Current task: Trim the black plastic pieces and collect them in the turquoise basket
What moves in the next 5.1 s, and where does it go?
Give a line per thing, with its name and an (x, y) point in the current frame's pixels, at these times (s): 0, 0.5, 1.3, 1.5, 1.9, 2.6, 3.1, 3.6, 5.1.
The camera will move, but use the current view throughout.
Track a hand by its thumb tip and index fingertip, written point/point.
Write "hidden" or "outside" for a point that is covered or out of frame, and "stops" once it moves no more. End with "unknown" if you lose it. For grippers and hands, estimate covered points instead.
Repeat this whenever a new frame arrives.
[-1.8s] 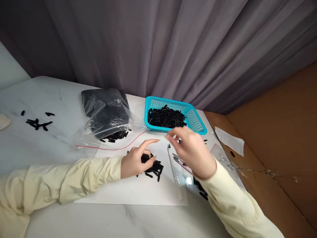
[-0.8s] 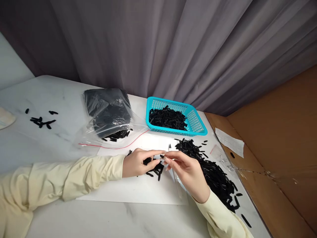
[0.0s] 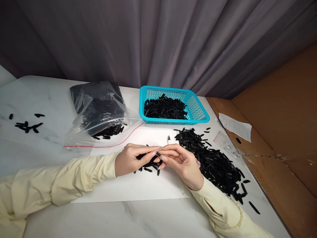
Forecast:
handful of black plastic pieces: (140, 157) (140, 157) (141, 158) (141, 158) (141, 157) (143, 155) (144, 160) (142, 163) (140, 162)
left hand: (153, 153)/(162, 148) (153, 153)/(162, 149) (153, 155)/(163, 148) (152, 155)/(162, 146) (152, 155)/(161, 144) (151, 158)/(157, 135) (151, 164)/(161, 139) (156, 165)/(162, 158) (154, 161)/(162, 158)
right hand: (163, 157)/(163, 151) (164, 154)/(162, 152) (164, 156)/(164, 145) (164, 157)/(164, 143) (163, 157)/(166, 142) (156, 150)/(152, 151) (153, 159)/(143, 158) (168, 165)/(169, 160) (168, 161)/(168, 154)

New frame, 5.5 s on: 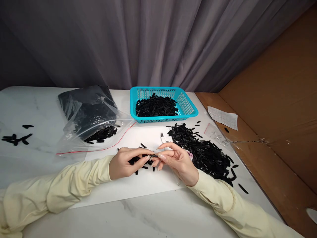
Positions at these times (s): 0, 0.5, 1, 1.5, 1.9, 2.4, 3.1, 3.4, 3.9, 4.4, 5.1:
left hand: (147, 158)/(155, 154) (147, 158)/(155, 154) (146, 152)/(150, 133) (145, 156)/(151, 135) (147, 155)/(154, 149) (147, 153)/(153, 147) (150, 156)/(157, 153) (149, 153)/(157, 151) (148, 151)/(155, 152) (148, 152)/(155, 152) (146, 154)/(156, 149)
right hand: (160, 155)/(160, 150) (161, 154)/(161, 151) (162, 109)/(167, 102) (142, 153)/(140, 157) (155, 148)/(158, 154) (156, 147)/(156, 150) (157, 141)/(155, 152) (157, 144)/(156, 163) (155, 148)/(154, 160) (156, 145)/(155, 162) (156, 146)/(155, 158)

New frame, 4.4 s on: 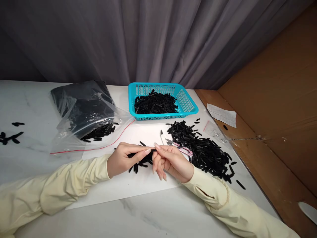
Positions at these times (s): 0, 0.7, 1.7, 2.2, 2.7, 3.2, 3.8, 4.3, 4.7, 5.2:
handful of black plastic pieces: (131, 155) (131, 155) (131, 148) (132, 148) (134, 152) (133, 153) (133, 151) (136, 161) (133, 157) (133, 157)
black plastic piece: hidden hidden hidden hidden (142, 146) (145, 148) (149, 144) (152, 153) (146, 151) (145, 151)
left hand: (148, 151)/(155, 150) (146, 152)/(156, 147) (139, 133)/(151, 135) (138, 134)/(149, 132) (143, 141)/(150, 133) (143, 143)/(151, 135) (143, 138)/(149, 133) (151, 148)/(157, 141) (146, 144)/(153, 136) (145, 144)/(152, 136)
right hand: (156, 143)/(155, 160) (156, 144)/(155, 157) (167, 99)/(168, 102) (139, 151)/(139, 150) (146, 146)/(143, 153) (150, 151)/(146, 153) (150, 146)/(145, 142) (144, 156)/(157, 154) (145, 156)/(146, 154) (150, 150)/(148, 160)

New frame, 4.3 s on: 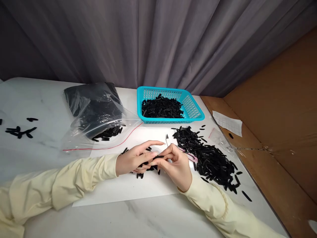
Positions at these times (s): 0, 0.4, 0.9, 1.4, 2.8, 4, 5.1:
handful of black plastic pieces: (143, 163) (141, 159) (140, 159) (139, 158) (139, 159) (138, 154) (137, 154)
black plastic piece: (159, 157) (153, 155) (152, 154) (152, 153) (152, 154) hidden hidden
left hand: (159, 152)/(163, 145) (154, 148)/(160, 140) (153, 147)/(159, 140) (152, 147)/(159, 141) (153, 148)/(159, 142) (148, 134)/(154, 147) (152, 138)/(146, 154)
right hand: (151, 160)/(164, 158) (152, 160)/(153, 157) (157, 154)/(154, 164) (158, 153)/(155, 159) (156, 154)/(152, 160) (151, 150)/(143, 153) (145, 147)/(136, 149)

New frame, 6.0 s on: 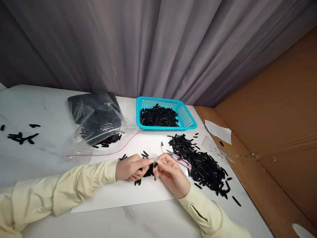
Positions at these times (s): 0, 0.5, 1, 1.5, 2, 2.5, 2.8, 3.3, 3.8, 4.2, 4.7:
handful of black plastic pieces: (140, 169) (140, 167) (139, 165) (141, 166) (140, 166) (139, 162) (139, 161) (139, 163) (139, 165) (139, 164) (139, 166)
left hand: (158, 159)/(136, 170) (154, 157)/(137, 170) (151, 156)/(137, 167) (156, 156)/(141, 167) (154, 157)/(143, 170) (150, 149)/(148, 167) (149, 148)/(154, 159) (152, 150)/(158, 153) (150, 159)/(158, 153) (150, 158)/(157, 152) (152, 160)/(158, 153)
right hand: (159, 160)/(160, 163) (157, 159)/(155, 165) (157, 160)/(155, 166) (157, 162)/(156, 161) (157, 165)/(157, 162) (177, 119)/(177, 115) (154, 146)/(151, 146) (152, 164)/(152, 164) (155, 164)/(154, 164) stops

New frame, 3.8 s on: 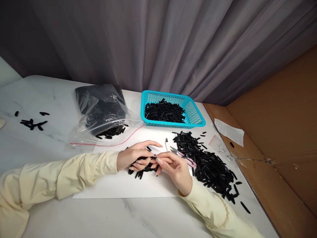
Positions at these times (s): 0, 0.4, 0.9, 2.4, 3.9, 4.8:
black plastic piece: (153, 158) (153, 157) (154, 158) (155, 159) (159, 154) (159, 154)
right hand: (157, 160)/(157, 160) (158, 159)/(156, 159) (156, 161)/(155, 158) (155, 162)/(156, 159) (163, 155)/(162, 155) (164, 155)/(162, 156)

